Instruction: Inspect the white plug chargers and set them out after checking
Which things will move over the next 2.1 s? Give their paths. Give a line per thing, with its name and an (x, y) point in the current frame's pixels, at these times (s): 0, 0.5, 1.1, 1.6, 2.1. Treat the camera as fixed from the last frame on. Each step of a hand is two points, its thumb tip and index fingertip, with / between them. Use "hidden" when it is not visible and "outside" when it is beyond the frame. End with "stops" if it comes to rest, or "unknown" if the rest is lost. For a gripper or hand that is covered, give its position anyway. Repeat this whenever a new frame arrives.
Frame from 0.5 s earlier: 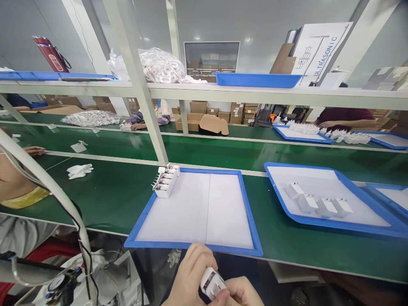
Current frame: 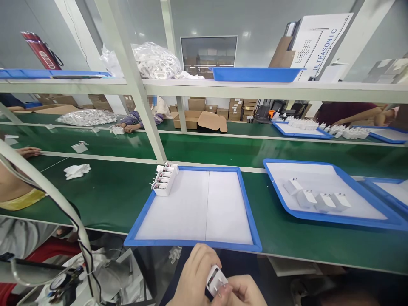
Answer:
white plug charger: (217, 281) (223, 289) (272, 212) hidden hidden
white plug charger: (161, 190) (161, 190) (161, 190) (159, 190) (166, 199)
left hand: (224, 280)/(219, 272) (234, 299)/(225, 284) (214, 233)/(208, 201) (164, 191)/(151, 184) (170, 202)/(155, 186)

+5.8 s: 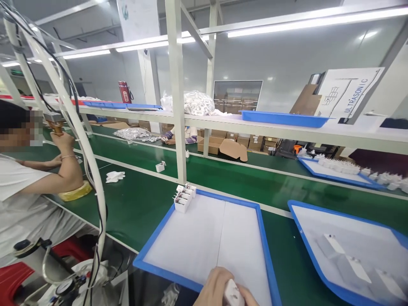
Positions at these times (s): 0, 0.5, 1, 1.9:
white plug charger: hidden (370, 233) (362, 237) (347, 244)
white plug charger: (181, 205) (181, 205) (182, 202) (210, 266)

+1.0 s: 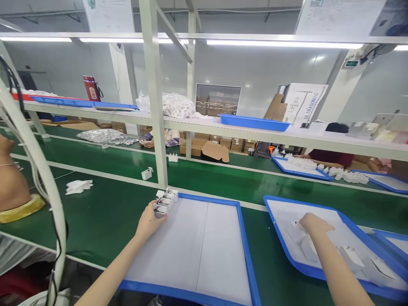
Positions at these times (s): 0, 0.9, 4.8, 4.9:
white plug charger: (161, 209) (191, 270) outside outside
left hand: (164, 212)/(157, 201) (189, 284)/(188, 255) outside outside

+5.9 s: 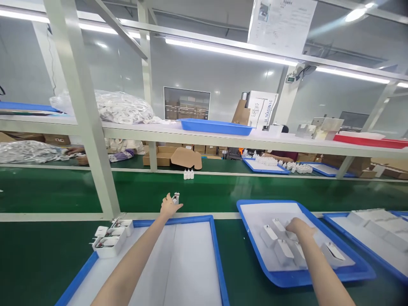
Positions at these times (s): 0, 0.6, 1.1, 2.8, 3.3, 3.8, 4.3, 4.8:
white plug charger: (273, 244) (294, 230) stops
white plug charger: (175, 200) (197, 227) hidden hidden hidden hidden outside (252, 207)
left hand: (178, 201)/(173, 197) (194, 232)/(201, 220) outside outside outside outside outside unknown

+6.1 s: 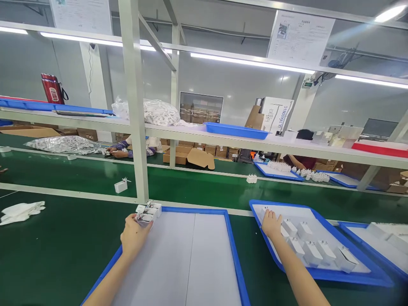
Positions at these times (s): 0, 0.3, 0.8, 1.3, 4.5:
white plug charger: (144, 218) (143, 219) (195, 302) outside (202, 226)
white plug charger: (121, 185) (121, 185) (121, 185) (121, 185) (189, 199)
left hand: (151, 218)/(136, 213) (151, 220)/(132, 208) outside/(183, 269) unknown
right hand: (262, 219)/(263, 212) (265, 213)/(267, 209) outside/(199, 261) (211, 304)/(207, 293) (185, 201)/(188, 199)

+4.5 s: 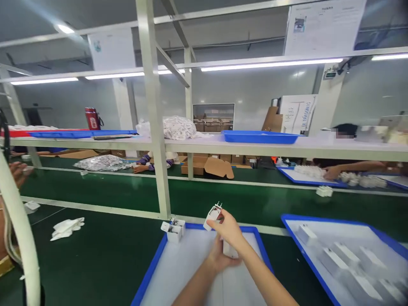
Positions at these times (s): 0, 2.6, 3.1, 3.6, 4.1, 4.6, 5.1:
white plug charger: (229, 248) outside outside outside outside outside outside
white plug charger: (214, 217) hidden hidden hidden hidden outside (334, 270)

